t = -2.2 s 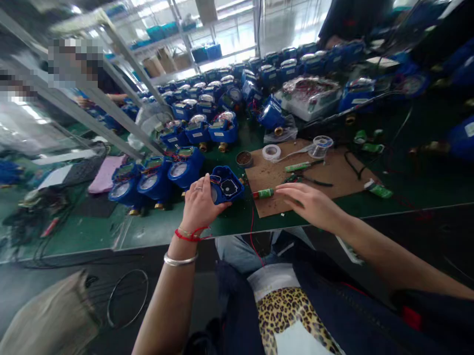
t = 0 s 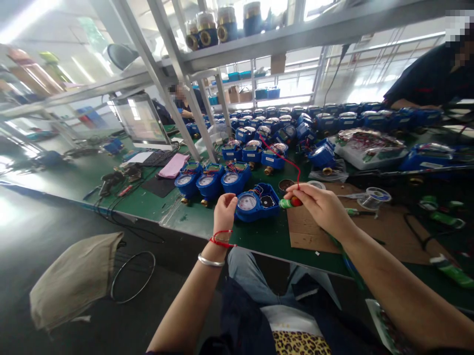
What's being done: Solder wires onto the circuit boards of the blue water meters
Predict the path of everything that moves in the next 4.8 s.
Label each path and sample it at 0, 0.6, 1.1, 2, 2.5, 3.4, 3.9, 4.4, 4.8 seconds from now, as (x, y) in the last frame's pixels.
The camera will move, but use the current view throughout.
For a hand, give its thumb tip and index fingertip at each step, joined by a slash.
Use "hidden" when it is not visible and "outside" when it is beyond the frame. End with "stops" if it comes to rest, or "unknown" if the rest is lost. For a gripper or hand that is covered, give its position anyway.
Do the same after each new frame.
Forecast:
blue water meter with open housing: (256, 203) (255, 204) (256, 204) (256, 205) (258, 208) (263, 220) (264, 221) (267, 225) (267, 225)
green battery with red wires: (290, 202) (264, 188) (265, 189) (263, 188) (264, 189) (267, 199) (270, 201) stops
left hand: (236, 198)/(235, 196) (239, 195)/(240, 199) (243, 190)/(244, 193) (246, 192)/(252, 189) (259, 198)/(257, 192) (254, 207)/(255, 202) (256, 202)/(252, 198) (252, 201)/(250, 201) (249, 200)/(247, 202)
right hand: (296, 194)/(287, 193) (268, 185)/(263, 185) (271, 184)/(266, 185) (266, 182)/(265, 186) (267, 183)/(262, 185) (275, 208)/(274, 206) (282, 210)/(275, 207) (287, 217)/(278, 214) (289, 218)/(278, 214)

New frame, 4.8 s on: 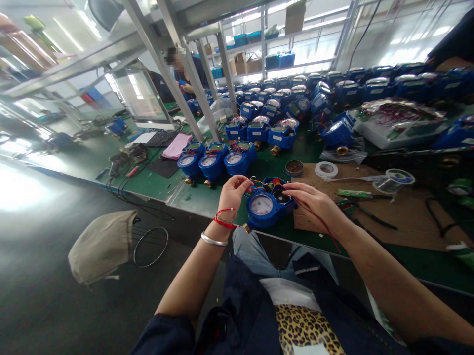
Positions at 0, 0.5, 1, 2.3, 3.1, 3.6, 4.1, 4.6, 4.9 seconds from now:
left hand: (251, 181)/(249, 183) (254, 182)/(253, 180) (254, 184)/(253, 179) (273, 184)/(275, 182) (260, 177)/(260, 178) (264, 189)/(266, 190) (266, 188)/(267, 190) (267, 190)/(269, 191) (270, 191)/(270, 191)
right hand: (294, 199)/(282, 195) (266, 185)/(259, 180) (263, 181)/(261, 184) (277, 177)/(273, 181) (288, 195)/(282, 189) (284, 191)/(276, 186) (284, 187)/(278, 181) (274, 185)/(270, 188) (277, 184)/(273, 189)

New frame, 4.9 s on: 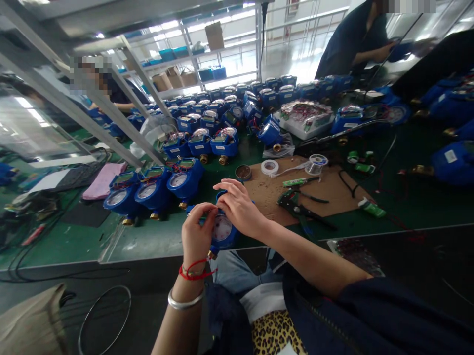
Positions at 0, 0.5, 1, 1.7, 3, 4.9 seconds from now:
black and green wire stripper: (299, 208) (299, 208) (299, 208) (299, 208) (287, 203) (263, 221)
left hand: (216, 211)/(217, 210) (214, 210)/(216, 210) (214, 210)/(216, 210) (212, 211)/(215, 212) (211, 211)/(214, 212) (195, 201)/(197, 203)
right hand: (219, 203)/(217, 208) (242, 192)/(240, 195) (297, 196)/(296, 198) (308, 199)/(306, 200) (297, 218)/(293, 200) unknown

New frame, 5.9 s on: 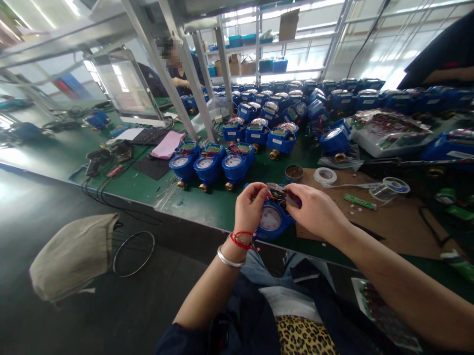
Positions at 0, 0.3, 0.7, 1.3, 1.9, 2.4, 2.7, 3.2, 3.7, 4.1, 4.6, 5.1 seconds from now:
small cutting pliers: (285, 194) (284, 194) (285, 194) (289, 191) (307, 180) (305, 187) (319, 193) (328, 195) (319, 204) (318, 203) (318, 202) (373, 170)
left hand: (267, 189)/(268, 190) (267, 189)/(268, 190) (268, 189)/(269, 189) (271, 188)/(274, 190) (269, 191)/(271, 193) (284, 199)/(287, 196) (294, 199)/(298, 200) (303, 200)/(301, 203) (296, 197)/(296, 198) (295, 197)/(296, 197) (294, 197)/(295, 201) (285, 193)/(285, 197)
right hand: (289, 202)/(283, 195) (288, 203)/(281, 196) (289, 203)/(281, 195) (292, 203)/(285, 196) (298, 193)/(297, 187) (294, 194)/(295, 188) (299, 195)/(299, 190) (308, 197)/(308, 193) (312, 210)/(305, 200) (309, 210)/(303, 200) (307, 210)/(301, 200) (353, 180)/(348, 171)

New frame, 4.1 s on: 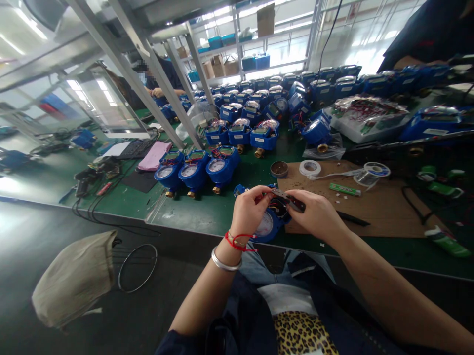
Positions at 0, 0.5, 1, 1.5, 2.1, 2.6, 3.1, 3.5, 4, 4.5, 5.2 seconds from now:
small cutting pliers: (290, 200) (289, 199) (336, 162) (286, 190) (280, 194) (371, 130) (312, 188) (325, 192) stops
left hand: (272, 196)/(274, 195) (271, 196)/(274, 199) (263, 192)/(265, 196) (264, 193)/(266, 195) (265, 193)/(267, 196) (262, 194)/(264, 199) (261, 192)/(262, 194) (247, 201)/(250, 185) (247, 194)/(244, 190) (251, 197)/(250, 193) (251, 193)/(252, 193)
right hand: (289, 206)/(283, 197) (287, 206)/(281, 197) (325, 172)/(321, 164) (287, 198)/(278, 188) (284, 200)/(275, 193) (339, 151)/(332, 134) (312, 195)/(310, 184) (298, 189)/(296, 182) (262, 188)/(255, 177) (248, 188)/(250, 192) (330, 143)/(324, 144)

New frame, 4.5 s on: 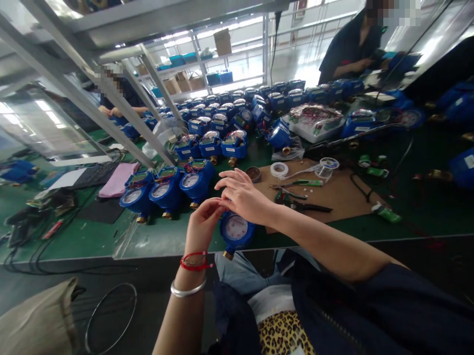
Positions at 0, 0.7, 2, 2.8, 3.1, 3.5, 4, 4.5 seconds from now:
right hand: (220, 200)/(223, 203) (288, 148)/(284, 148) (287, 153)/(289, 154) (241, 195)/(242, 199) (240, 196)/(241, 200) (240, 195)/(242, 199) (239, 196)/(242, 201) (236, 199)/(239, 203)

